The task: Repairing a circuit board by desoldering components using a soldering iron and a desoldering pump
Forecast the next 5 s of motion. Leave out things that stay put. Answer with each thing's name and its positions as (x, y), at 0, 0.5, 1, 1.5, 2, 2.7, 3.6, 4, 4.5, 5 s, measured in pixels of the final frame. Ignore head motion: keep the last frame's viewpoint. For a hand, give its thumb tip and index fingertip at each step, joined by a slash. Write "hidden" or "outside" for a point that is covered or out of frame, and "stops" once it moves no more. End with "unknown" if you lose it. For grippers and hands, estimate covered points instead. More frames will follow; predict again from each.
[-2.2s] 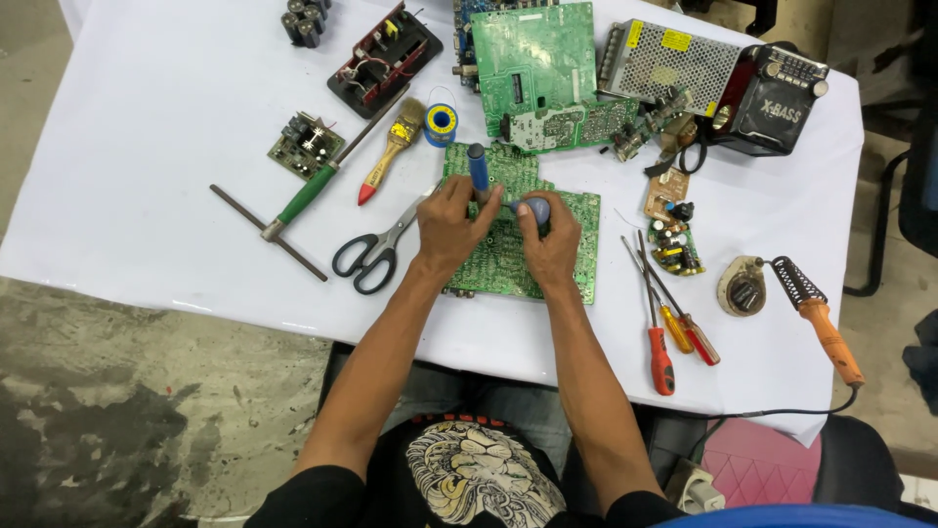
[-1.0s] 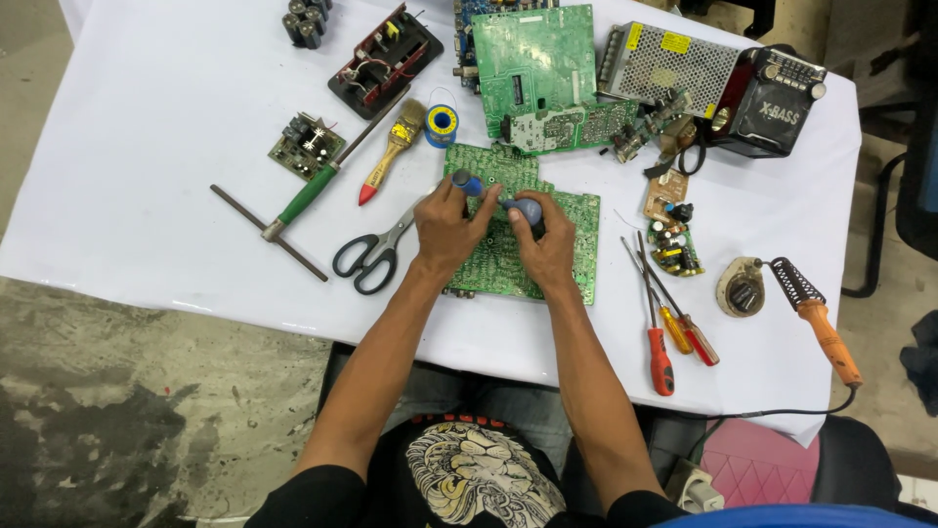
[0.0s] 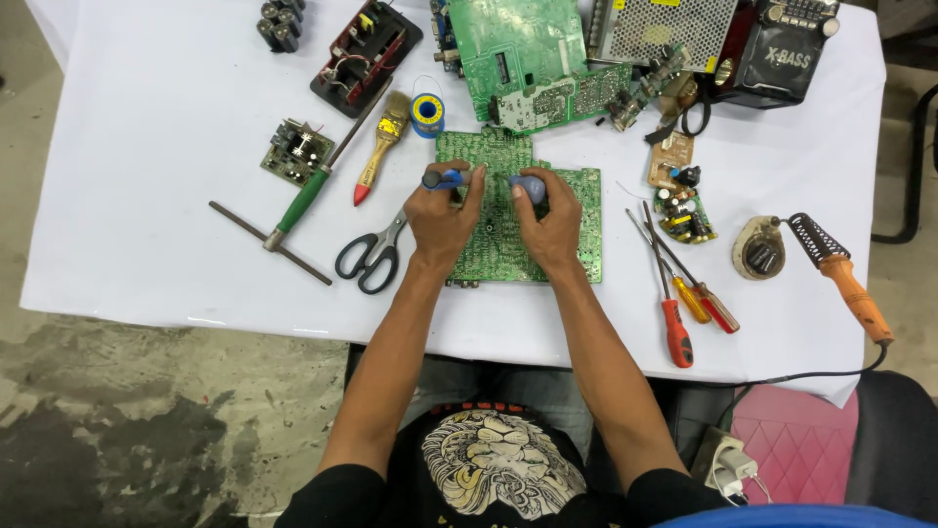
blue and silver desoldering pump: (451, 179) (456, 172) (462, 179) (482, 187) (538, 253) (537, 252) (542, 270) stops
gray-blue soldering iron: (526, 186) (533, 194) (534, 201) (600, 222) (603, 245) (603, 246) (605, 250) (609, 248) (609, 253) (610, 257)
left hand: (480, 168)/(468, 173) (488, 173)/(475, 177) (497, 183)/(482, 185) (520, 194)/(505, 191) (565, 235)/(558, 226) (561, 235)/(554, 224) (575, 249)/(563, 240) stops
right hand: (515, 188)/(520, 174) (523, 189)/(524, 184) (521, 195)/(522, 193) (593, 221)/(595, 206) (596, 238)/(603, 230) (591, 240)/(601, 230) (598, 243)/(599, 237) (600, 240)/(601, 235) (598, 244)/(596, 242) (602, 248)/(599, 247)

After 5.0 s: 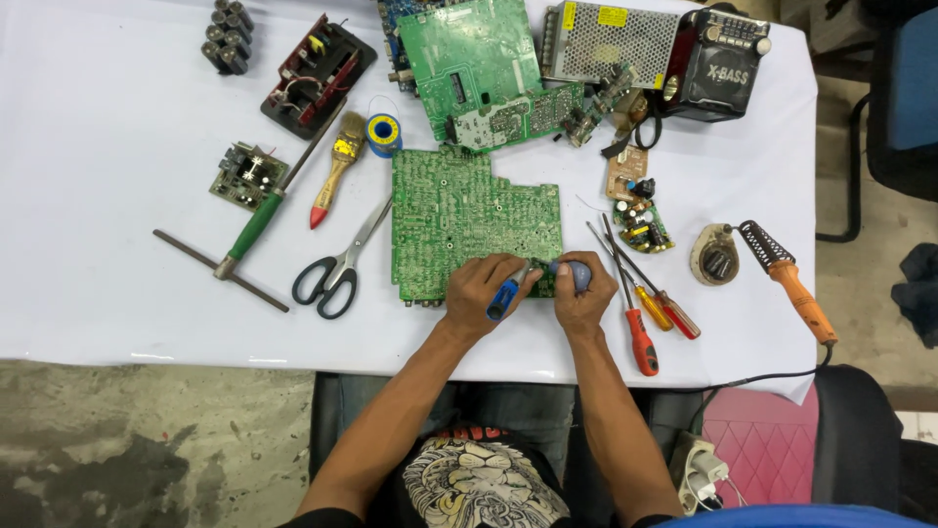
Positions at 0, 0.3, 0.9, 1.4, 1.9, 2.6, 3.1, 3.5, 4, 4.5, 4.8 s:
blue and silver desoldering pump: (509, 292) (502, 286) (483, 235) (488, 252) (490, 255) (485, 251) stops
gray-blue soldering iron: (572, 273) (568, 258) (558, 241) (546, 243) (550, 235) (543, 236) (542, 236) (550, 239) (555, 237) (540, 243) (551, 243)
left hand: (537, 271)/(525, 263) (531, 266)/(518, 263) (512, 231)/(502, 226) (517, 235)/(510, 223) (514, 235)/(507, 224) (512, 235)/(505, 218) (516, 235)/(509, 221) (516, 239)/(509, 226) stops
right hand: (563, 265)/(561, 263) (563, 252)/(566, 244) (547, 236)/(551, 228) (530, 244)/(539, 229) (539, 237)/(548, 221) (530, 243)/(544, 222) (530, 243)/(541, 223) (541, 240)/(547, 224) (548, 236)/(552, 224) (533, 245)/(538, 231) (543, 240)/(544, 230)

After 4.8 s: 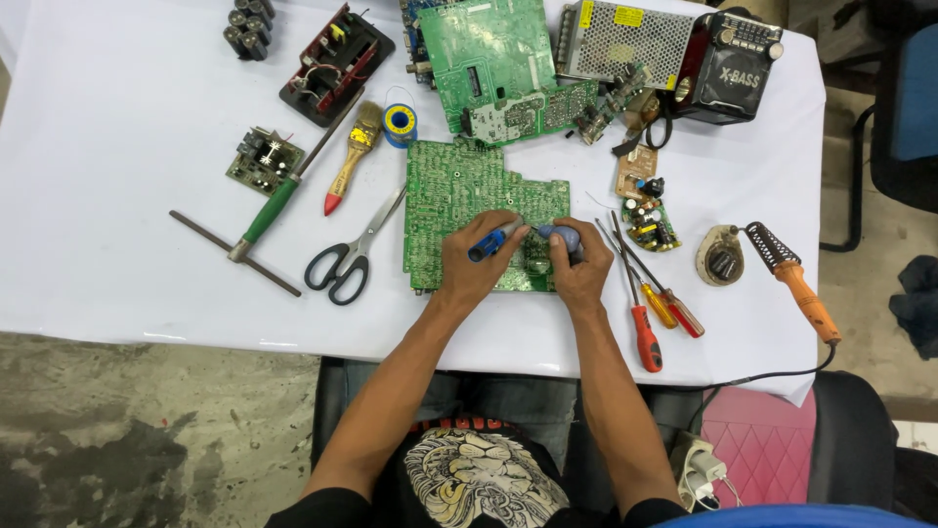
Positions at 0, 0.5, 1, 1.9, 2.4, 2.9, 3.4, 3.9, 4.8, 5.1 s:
blue and silver desoldering pump: (495, 241) (494, 239) (494, 242) (454, 219) (430, 214) (440, 227) (436, 225) (436, 224) (440, 227) (442, 230)
gray-blue soldering iron: (561, 236) (572, 228) (566, 228) (551, 215) (546, 221) (532, 223) (522, 221) stops
left hand: (528, 228)/(519, 221) (525, 228)/(516, 223) (528, 226)/(517, 222) (497, 217)/(482, 210) (477, 210)/(465, 202) (474, 209)/(464, 201) (472, 209)/(460, 203) (476, 214)/(464, 206) stops
right hand: (554, 233)/(555, 224) (567, 226)/(569, 216) (556, 226)/(566, 212) (542, 218)/(549, 202) (538, 224)/(542, 207) (523, 226)/(526, 212) (512, 229)/(519, 208) (514, 227)/(521, 203) (510, 232)/(515, 211) (519, 226)/(522, 207)

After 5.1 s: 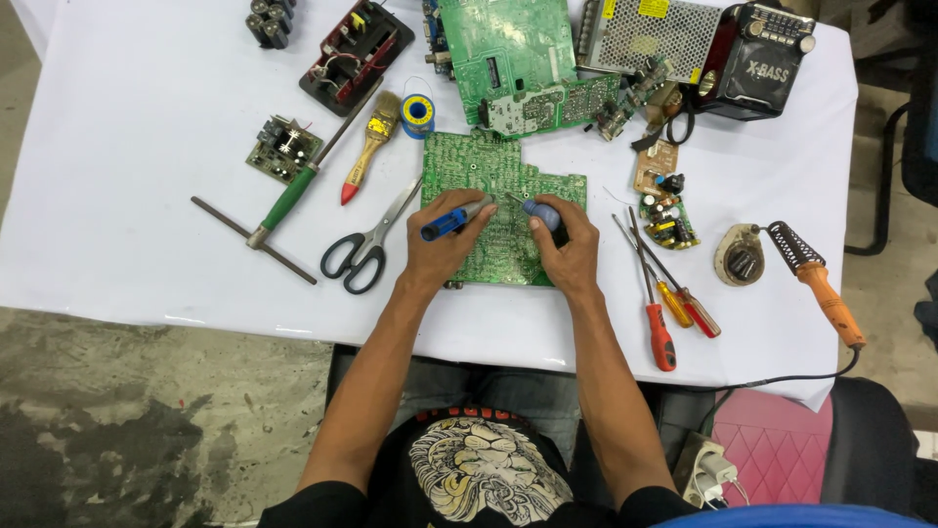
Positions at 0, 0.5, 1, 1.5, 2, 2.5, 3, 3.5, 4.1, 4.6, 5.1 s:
blue and silver desoldering pump: (456, 220) (453, 218) (450, 217) (446, 214) (438, 188) (443, 195) (436, 191) (444, 202) (434, 182) stops
gray-blue soldering iron: (539, 213) (536, 215) (532, 217) (545, 187) (525, 176) (518, 178) (520, 177) (513, 181) (515, 183) (517, 183) (515, 190)
left hand: (492, 205)/(483, 198) (491, 204)/(481, 196) (487, 200)/(477, 194) (485, 200)/(473, 195) (479, 179)/(466, 170) (478, 175)/(468, 167) (473, 175)/(460, 167) (479, 177)/(466, 172) (471, 177)/(454, 189) stops
right hand: (533, 219)/(537, 199) (528, 223)/(533, 202) (524, 227)/(528, 205) (529, 194)/(537, 170) (515, 183)/(524, 160) (507, 185)/(515, 161) (508, 186)/(517, 160) (502, 191)/(509, 164) (503, 191)/(509, 170) (507, 192)/(512, 173) (507, 194)/(508, 178)

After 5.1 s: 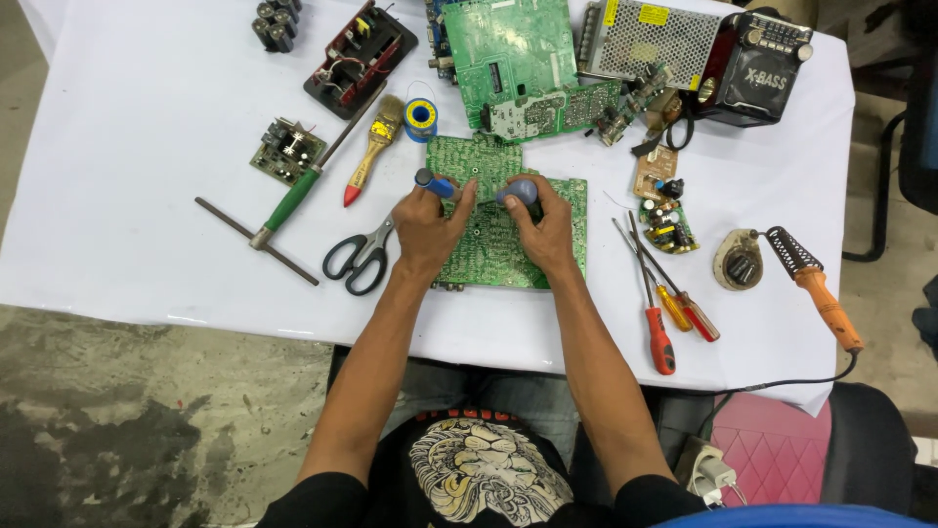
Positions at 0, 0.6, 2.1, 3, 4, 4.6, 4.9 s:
blue and silver desoldering pump: (441, 188) (448, 194) (454, 201) (449, 202) (435, 196) (450, 205) (437, 202)
gray-blue soldering iron: (517, 194) (527, 186) (546, 187) (553, 183) (522, 181) (516, 187) (526, 179)
left hand: (475, 183)/(456, 190) (482, 192)/(464, 194) (490, 200)/(474, 200) (486, 192)/(470, 193) (477, 181)/(464, 167) (484, 185)/(478, 171) (469, 177)/(461, 166)
right hand: (509, 197)/(510, 181) (521, 191)/(524, 177) (537, 184)/(540, 178) (544, 178)/(550, 172) (508, 193)/(518, 163) (503, 199)/(510, 168) (515, 190)/(528, 164)

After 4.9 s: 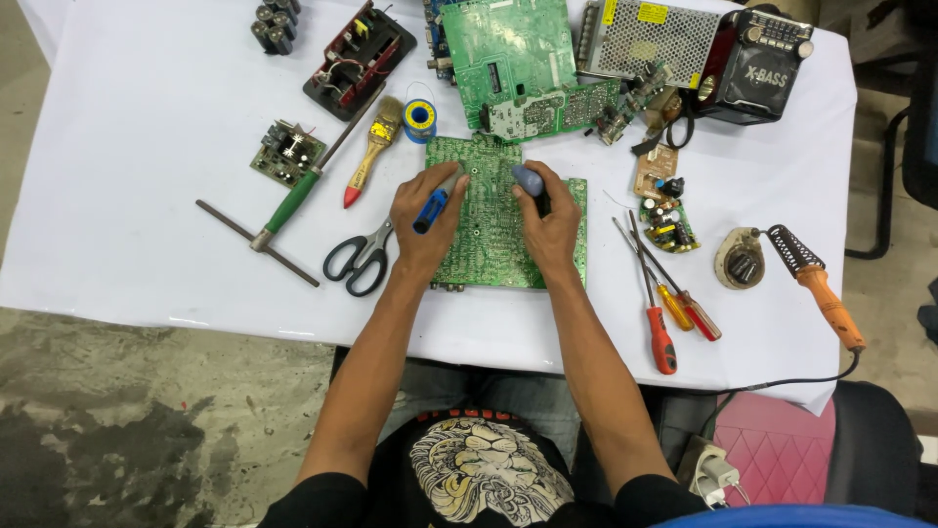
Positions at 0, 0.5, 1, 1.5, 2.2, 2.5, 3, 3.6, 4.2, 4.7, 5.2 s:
gray-blue soldering iron: (526, 179) (525, 178) (529, 177) (519, 186) (516, 186) (514, 191) (509, 191) (512, 192) (514, 196) (524, 187) (532, 183)
left hand: (469, 178)/(461, 167) (469, 177)/(461, 166) (469, 177)/(459, 164) (474, 180)/(465, 171) (477, 184)/(464, 185) (475, 185)/(463, 188) (472, 181)/(458, 186) (474, 184)/(460, 192) (475, 182)/(460, 196) (483, 190)/(466, 202) (483, 194)/(468, 199)
right hand: (515, 190)/(528, 164) (515, 188)/(527, 164) (518, 187)/(531, 164) (509, 195)/(520, 171) (507, 194)/(516, 170) (506, 199)/(512, 173) (498, 201)/(506, 174) (500, 200)/(506, 177) (504, 200)/(508, 179) (516, 191)/(522, 173) (524, 186)/(533, 166)

